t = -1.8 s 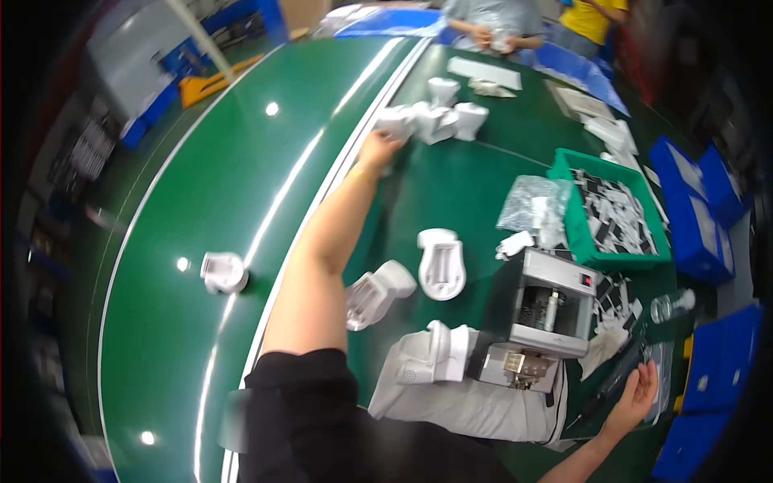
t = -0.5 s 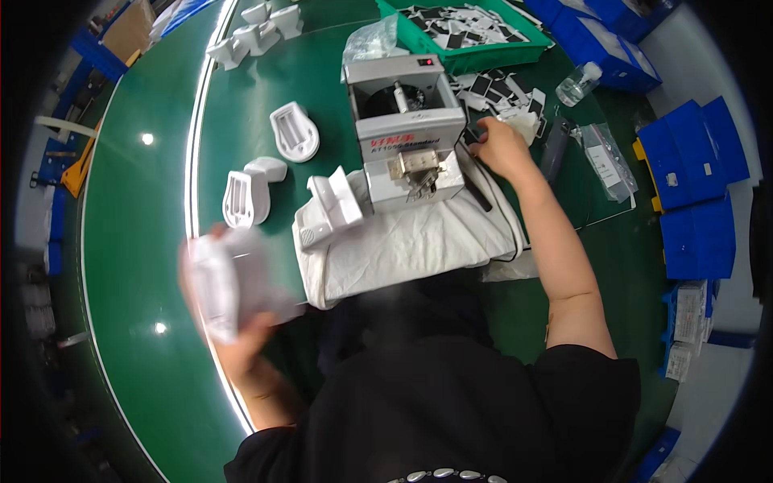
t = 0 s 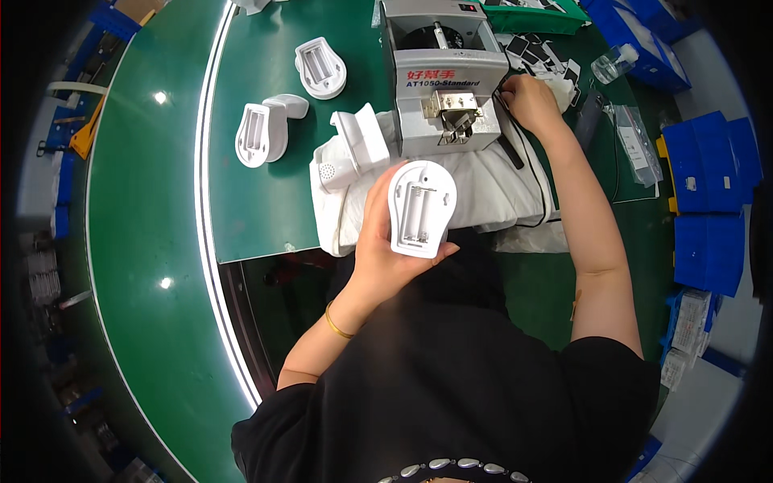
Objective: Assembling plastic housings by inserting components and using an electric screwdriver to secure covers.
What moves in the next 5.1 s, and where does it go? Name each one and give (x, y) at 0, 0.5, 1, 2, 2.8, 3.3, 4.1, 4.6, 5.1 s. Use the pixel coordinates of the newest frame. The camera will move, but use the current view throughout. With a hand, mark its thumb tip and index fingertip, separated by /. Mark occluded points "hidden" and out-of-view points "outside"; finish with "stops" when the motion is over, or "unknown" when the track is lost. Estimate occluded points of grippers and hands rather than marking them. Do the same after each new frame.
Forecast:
white toilet-shaped plastic housing: (420, 209) (428, 213) (437, 217) (443, 224) (442, 216) (435, 219) (449, 221) stops
dark electric screwdriver: (588, 118) (588, 118) (588, 118) (588, 118) (584, 134) (567, 61) (572, 114) (558, 165) (604, 34)
white battery cover: hidden hidden (484, 186) (447, 246) (445, 225) (437, 223) (448, 230) stops
left hand: (450, 251)/(407, 169) (451, 253)/(408, 176) (456, 254)/(417, 180) (441, 238)/(429, 180) (463, 259)/(406, 161) (451, 252)/(418, 178) (451, 251)/(451, 200) (453, 251)/(457, 208) (451, 251)/(458, 209)
right hand: (504, 96)/(506, 89) (514, 105)/(514, 101) (503, 173)/(498, 139) (454, 231)/(457, 163) (581, 120)/(584, 124) (537, 50)/(563, 7) (514, 105)/(516, 37) (510, 155)/(518, 69) outside

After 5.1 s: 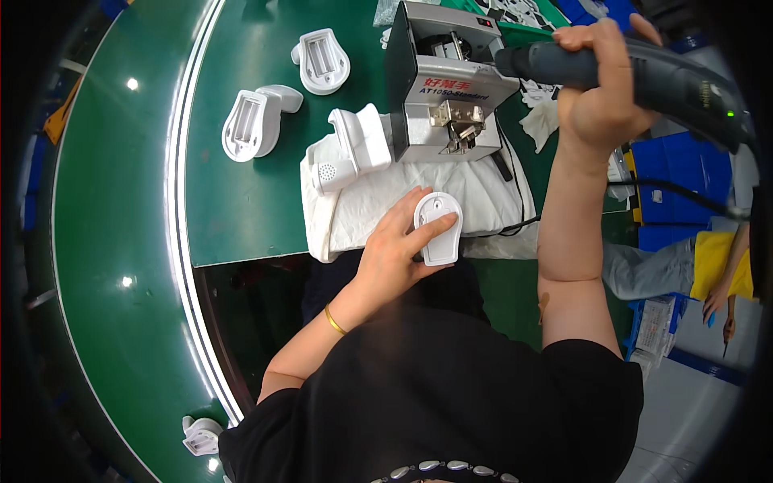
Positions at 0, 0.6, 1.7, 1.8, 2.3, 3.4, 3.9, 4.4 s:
white toilet-shaped plastic housing: (437, 228) (435, 227) (438, 228) (436, 228) (438, 230) (190, 39) (171, 58) (182, 22)
dark electric screwdriver: (622, 75) (588, 74) (531, 199) (517, 193) (558, 178) (564, 139) (581, 143) (581, 143)
left hand: (440, 259)/(454, 218) (438, 259)/(450, 217) (442, 258)/(451, 218) (441, 258)/(450, 218) (442, 261)/(452, 220) (199, 66)/(180, 60) (181, 69)/(168, 76) (181, 365)/(139, 332)
right hand: (603, 35)/(635, 17) (560, 108)/(579, 25) (501, 177)/(523, 118) (484, 175)/(503, 122) (481, 164)/(496, 115) (555, 128)/(574, 126) (578, 133)/(587, 118) (540, 111)/(538, 92)

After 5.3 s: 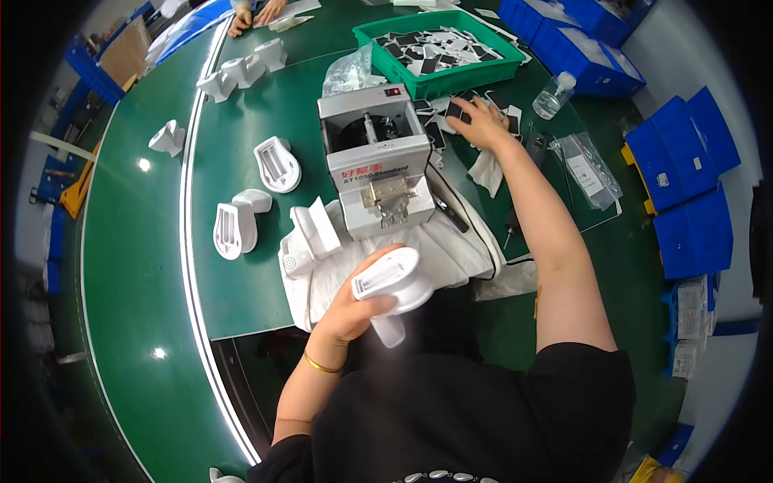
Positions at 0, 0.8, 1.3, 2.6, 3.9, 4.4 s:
white toilet-shaped plastic housing: (391, 287) (340, 263) (336, 285) (363, 273) (388, 296) (391, 297)
white battery cover: hidden hidden hidden hidden (442, 174) (389, 301)
handful of black-and-white battery covers: hidden hidden (471, 58) (452, 108) (446, 158) (446, 158)
grey automatic screw feeder: (378, 157) (350, 150) (355, 169) stops
left hand: (394, 310)/(402, 249) (338, 270)/(347, 229) (331, 304)/(344, 261) (379, 300)/(353, 244) (412, 330)/(368, 262) (410, 327)/(368, 263)
right hand: (448, 122)/(455, 100) (368, 128)/(358, 114) (453, 56)/(482, 34) (455, 129)/(447, 115) (446, 183)/(441, 169) (395, 298)/(378, 273)

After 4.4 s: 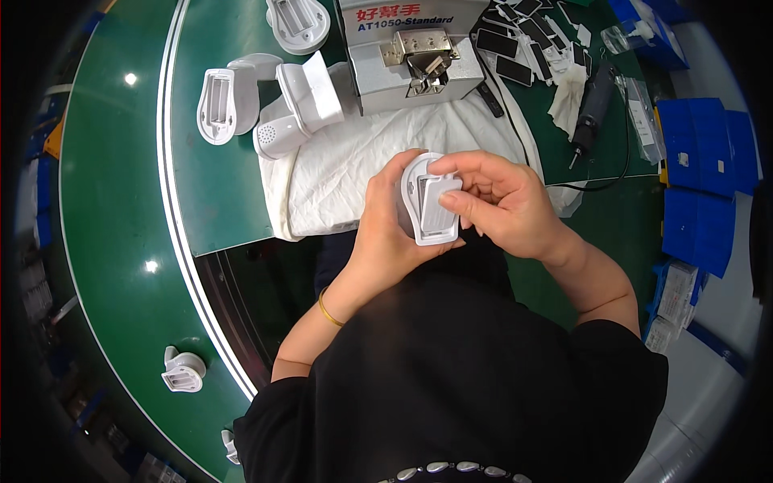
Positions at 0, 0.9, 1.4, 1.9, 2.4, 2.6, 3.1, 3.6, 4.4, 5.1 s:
white toilet-shaped plastic housing: (430, 199) (440, 202) (431, 187) (432, 192) (448, 197) (448, 197) (451, 197) (451, 195) (430, 161) (408, 198)
dark electric screwdriver: (593, 106) (593, 106) (599, 103) outside outside (611, 109) (597, 131) (577, 141) (604, 101) (615, 103)
white battery cover: (440, 205) (447, 221) (435, 199) (434, 202) (446, 210) (445, 210) (447, 210) (445, 210) (438, 168) (411, 206)
small off-white wiping rag: (568, 98) (568, 98) (568, 98) (568, 98) (568, 98) (568, 98) (568, 98) (568, 98) (568, 98) (446, 241)
left hand: (450, 241)/(409, 151) (455, 271)/(465, 164) (445, 236)/(424, 148) (433, 232)/(444, 168) (439, 233)/(454, 175) (438, 232)/(454, 178) (439, 232)/(455, 178) (433, 233)/(450, 178) (454, 209)/(410, 101) (429, 227)/(383, 156)
right hand: (448, 203)/(428, 166) (460, 199)/(456, 120) (589, 87)/(590, 86) unknown

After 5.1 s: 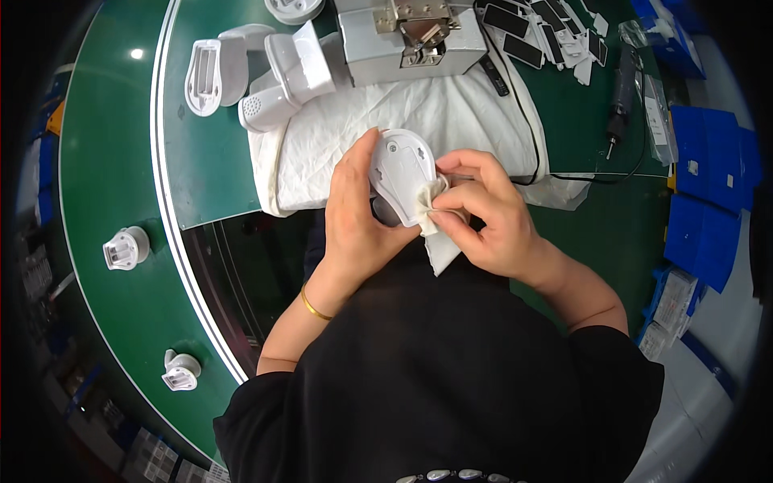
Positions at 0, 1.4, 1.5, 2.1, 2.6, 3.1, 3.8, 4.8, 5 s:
white toilet-shaped plastic housing: (402, 176) (51, 219) (65, 220) (80, 76) stops
white toilet-shaped plastic housing: (126, 248) (126, 248) (126, 248) (126, 248) (177, 209) (408, 162) (426, 147) (428, 169) (417, 165)
dark electric screwdriver: (623, 92) (623, 92) (623, 92) (623, 92) (623, 92) (623, 92) (623, 92) (619, 97) (637, 65)
white battery cover: hidden hidden hidden hidden hidden (420, 180) (436, 175) (427, 180) (416, 175)
small off-white wiping rag: (436, 223) (517, 130) stops
left hand: (422, 208)/(373, 130) (127, 140)/(115, 156) (122, 152)/(115, 168) (139, 232)/(116, 206) (190, 231)/(155, 217) (438, 180)/(385, 155) (429, 178)/(367, 76) (437, 217)/(432, 142) (441, 215)/(418, 135)
right hand: (437, 220)/(442, 211) (476, 81)/outside (534, 54)/(532, 2) (523, 127)/(522, 111) (554, 60)/(552, 10) (433, 177)/(429, 122) (453, 154)/(433, 78) (613, 85)/(618, 87) (657, 69)/(636, 19)

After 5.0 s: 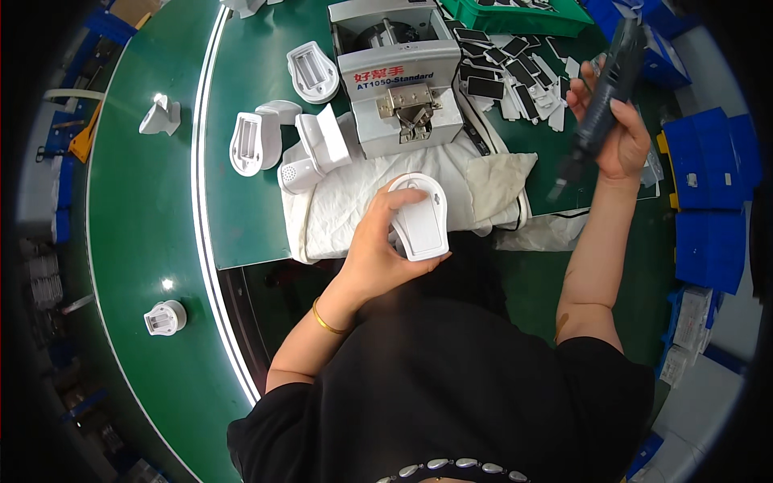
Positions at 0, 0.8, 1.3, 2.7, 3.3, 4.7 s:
white toilet-shaped plastic housing: (419, 216) (408, 224) (406, 225) (408, 225) (413, 230) (155, 128)
white toilet-shaped plastic housing: (164, 318) (164, 318) (164, 318) (164, 318) (164, 318) (154, 225)
dark electric screwdriver: (604, 103) (506, 22) (537, 147) (516, 123) (512, 85) (594, 118)
left hand: (442, 258)/(420, 194) (431, 256)/(427, 210) (430, 256)/(430, 208) (431, 255)/(430, 203) (428, 260)/(429, 209) (148, 227)/(147, 217)
right hand: (615, 101)/(595, 59) (436, 17)/outside (439, 147)/(451, 67) (407, 149)/(409, 84) (409, 138)/(402, 69) (530, 113)/(537, 101)

